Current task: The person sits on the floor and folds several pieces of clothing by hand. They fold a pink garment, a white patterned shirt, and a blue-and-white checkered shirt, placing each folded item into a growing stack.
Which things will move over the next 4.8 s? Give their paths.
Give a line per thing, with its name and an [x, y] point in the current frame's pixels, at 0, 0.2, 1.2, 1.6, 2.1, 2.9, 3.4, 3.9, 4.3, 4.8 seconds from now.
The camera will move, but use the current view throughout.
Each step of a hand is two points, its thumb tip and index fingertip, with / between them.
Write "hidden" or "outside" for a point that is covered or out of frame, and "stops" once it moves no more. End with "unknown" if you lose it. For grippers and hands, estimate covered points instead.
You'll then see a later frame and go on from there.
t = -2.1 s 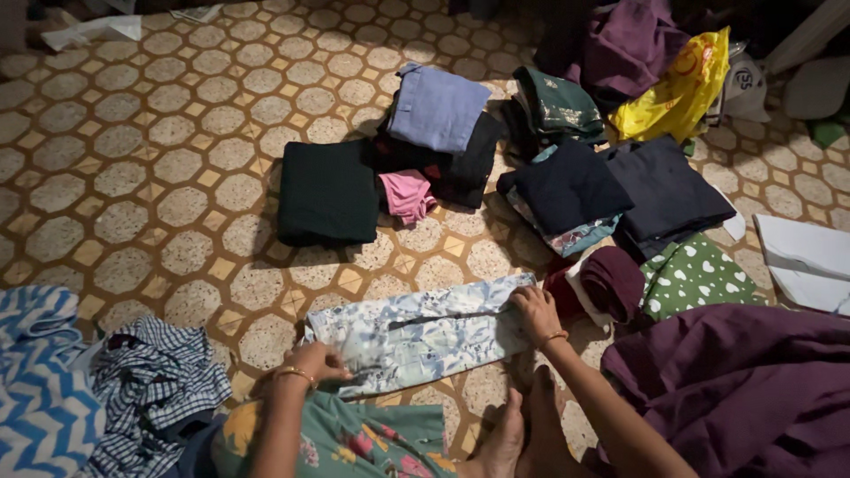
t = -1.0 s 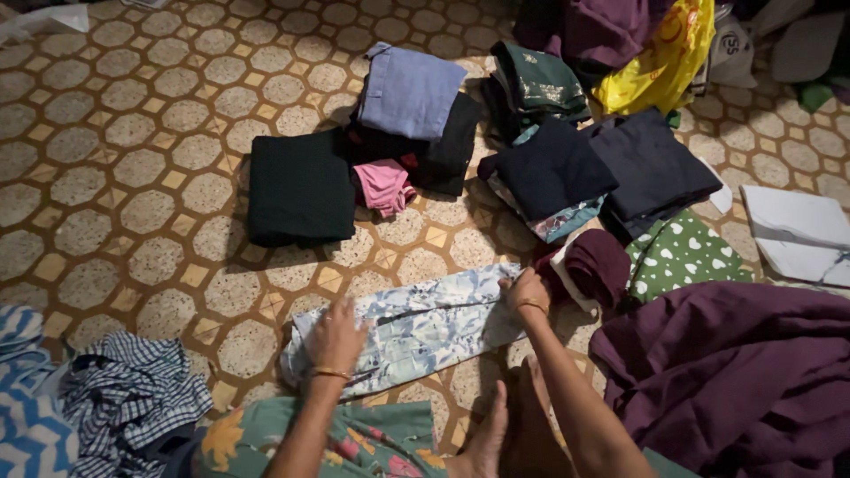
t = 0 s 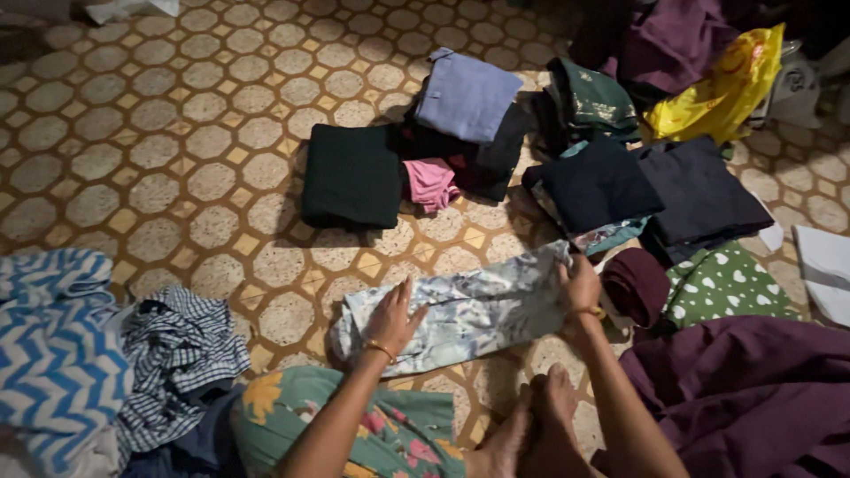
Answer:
white shirt with blue floral pattern: [458, 312] [435, 331] [405, 327] [402, 341] [408, 321] [402, 332] [408, 328] [415, 322] [416, 314] [449, 275]
left hand: [425, 310]/[407, 280] [386, 286]/[397, 289] [368, 301]/[361, 295] [374, 323]/[377, 319] [378, 326]/[373, 323] [379, 328]/[366, 329] [373, 308]/[349, 297] [379, 299]/[367, 284] [440, 331]/[414, 301] [433, 290]/[440, 297]
right hand: [558, 263]/[569, 257] [493, 273]/[503, 258] [431, 305]/[440, 279] [414, 316]/[407, 303] [390, 343]/[383, 335] [418, 317]/[427, 282] [444, 311]/[455, 284] [464, 311]/[475, 297] [454, 309]/[461, 305] [443, 330]/[430, 313]

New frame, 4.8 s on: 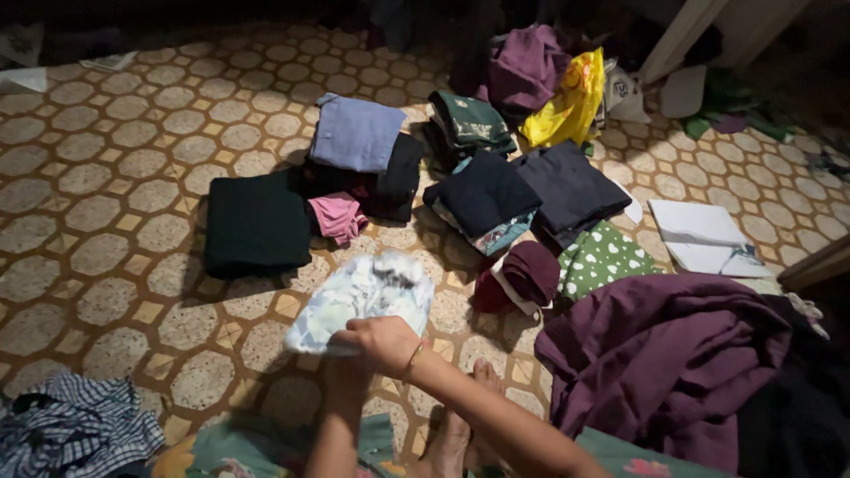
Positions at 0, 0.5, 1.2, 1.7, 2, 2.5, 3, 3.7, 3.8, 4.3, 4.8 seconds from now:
white shirt with blue floral pattern: [364, 303] [389, 354] [399, 324] [397, 327] [397, 328] [398, 321] [398, 321] [456, 194] [471, 167] [484, 191] [484, 192]
left hand: [354, 321]/[366, 326] [351, 333]/[355, 341] [370, 328]/[356, 313] [371, 379]/[356, 374] [362, 353]/[348, 349] [378, 306]/[369, 306] [382, 322]/[382, 324] [362, 309]/[371, 313] [367, 305]/[379, 310] [387, 321]/[382, 321] [386, 321]/[382, 326]
right hand: [357, 356]/[342, 341] [395, 379]/[392, 369] [432, 303]/[440, 294] [427, 354]/[436, 355] [433, 330]/[447, 323] [419, 306]/[426, 307] [432, 283]/[410, 301] [495, 193]/[474, 195] [511, 177]/[489, 177] [522, 202]/[503, 198] [456, 257]/[442, 259]

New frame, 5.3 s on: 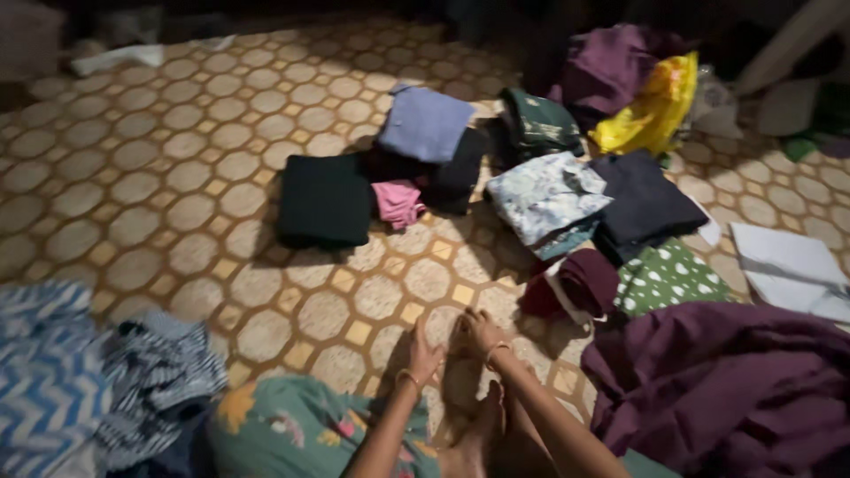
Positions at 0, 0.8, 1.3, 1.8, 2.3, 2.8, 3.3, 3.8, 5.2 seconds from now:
blue-and-white checkered shirt: [159, 385] [154, 386] [199, 341] [355, 314] [450, 328] [449, 311] [440, 319] [469, 321] [489, 338]
left hand: [448, 338]/[420, 307] [168, 355]/[139, 359] [251, 278]/[247, 282] [516, 311]/[518, 302] [437, 364]/[422, 319] [409, 328]/[404, 319] [444, 369]/[424, 335] [453, 291]/[464, 288] [497, 387]/[504, 376]
right hand: [462, 334]/[461, 314] [457, 353]/[458, 333] [459, 346]/[464, 328] [477, 331]/[469, 323] [528, 322]/[515, 314] [539, 306]/[524, 297] [484, 313]/[485, 318] [496, 301]/[491, 285] [478, 340]/[470, 327]

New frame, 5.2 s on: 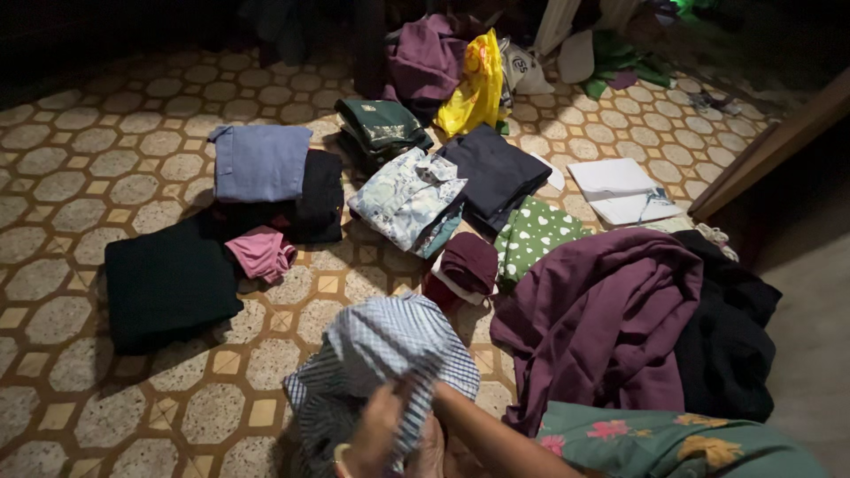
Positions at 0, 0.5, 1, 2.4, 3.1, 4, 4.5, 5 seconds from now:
blue-and-white checkered shirt: [385, 358] [387, 357] [407, 379] [406, 362] [268, 379] [342, 366] [364, 363] [323, 378]
left hand: [408, 404]/[412, 390] [391, 398]/[369, 384] [478, 450]/[497, 422] [353, 407]/[344, 397] [294, 372]/[284, 372] [374, 374]/[367, 371] [353, 363]/[358, 362] [237, 379]/[277, 367]
right hand: [378, 362]/[368, 352] [399, 340]/[388, 334] [420, 367]/[416, 359] [477, 251]/[476, 234] [396, 300]/[384, 295] [444, 360]/[441, 377] [449, 358]/[439, 374] [440, 359]/[434, 375]

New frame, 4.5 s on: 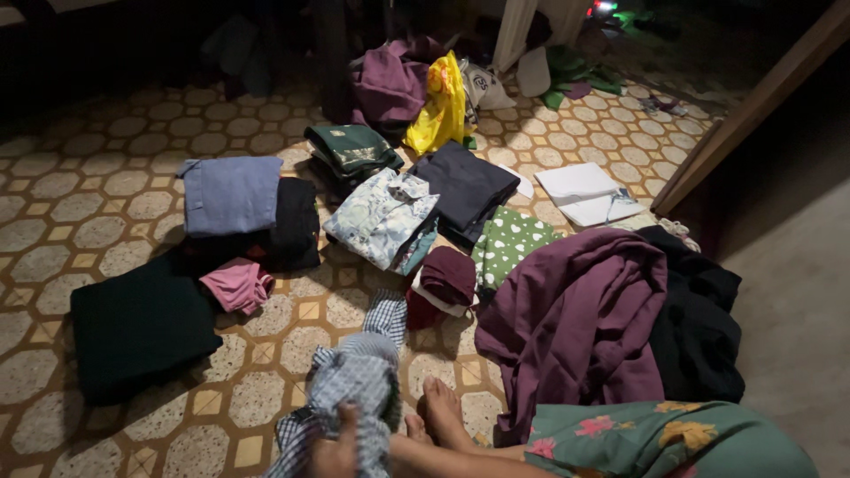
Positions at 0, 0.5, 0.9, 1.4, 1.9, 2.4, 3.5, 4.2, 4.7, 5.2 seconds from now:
blue-and-white checkered shirt: [348, 392] [305, 412] [247, 451] [274, 433] [267, 428] [330, 438] [345, 416] [329, 403] [329, 407] [321, 415]
left hand: [336, 393]/[341, 392] [212, 422]/[255, 406] [178, 452]/[219, 434] [223, 455]/[215, 437] [314, 399]/[313, 396] [329, 417]/[291, 387] [328, 422]/[319, 407] [233, 455]/[222, 436] [213, 437]/[201, 428] [251, 446]/[239, 425]
right hand: [434, 378]/[426, 396] [425, 381]/[420, 398] [357, 383]/[348, 385] [412, 303]/[409, 293] [327, 420]/[316, 355] [360, 373]/[351, 367] [399, 348]/[390, 337] [410, 305]/[403, 294] [414, 295]/[414, 293] [407, 308]/[400, 307]

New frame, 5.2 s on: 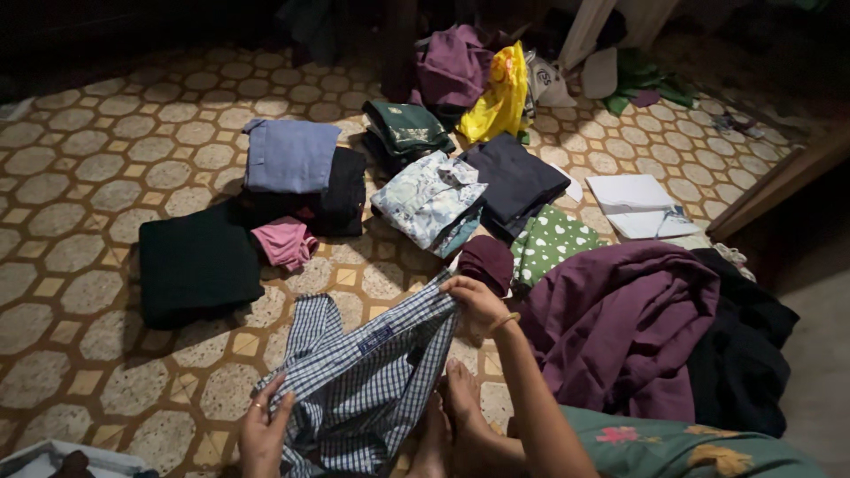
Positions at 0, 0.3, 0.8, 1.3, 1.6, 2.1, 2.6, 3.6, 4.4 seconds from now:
blue-and-white checkered shirt: [356, 378] [358, 382] [364, 331] [357, 437] [352, 384] [337, 380] [344, 374] [353, 373] [327, 365]
left hand: [291, 396]/[281, 376] [284, 394]/[262, 373] [176, 367]/[156, 364] [140, 418]/[154, 413] [229, 301]/[222, 303] [323, 319]/[306, 290] [225, 451]/[205, 447] [242, 391]/[214, 387] [172, 376]/[160, 373]
right hand: [448, 290]/[441, 288] [442, 310]/[431, 292] [505, 225]/[502, 221] [504, 229]/[498, 238] [390, 243]/[403, 239] [347, 288]/[350, 266] [419, 419]/[415, 419] [405, 362]/[397, 359] [385, 302]/[372, 316]

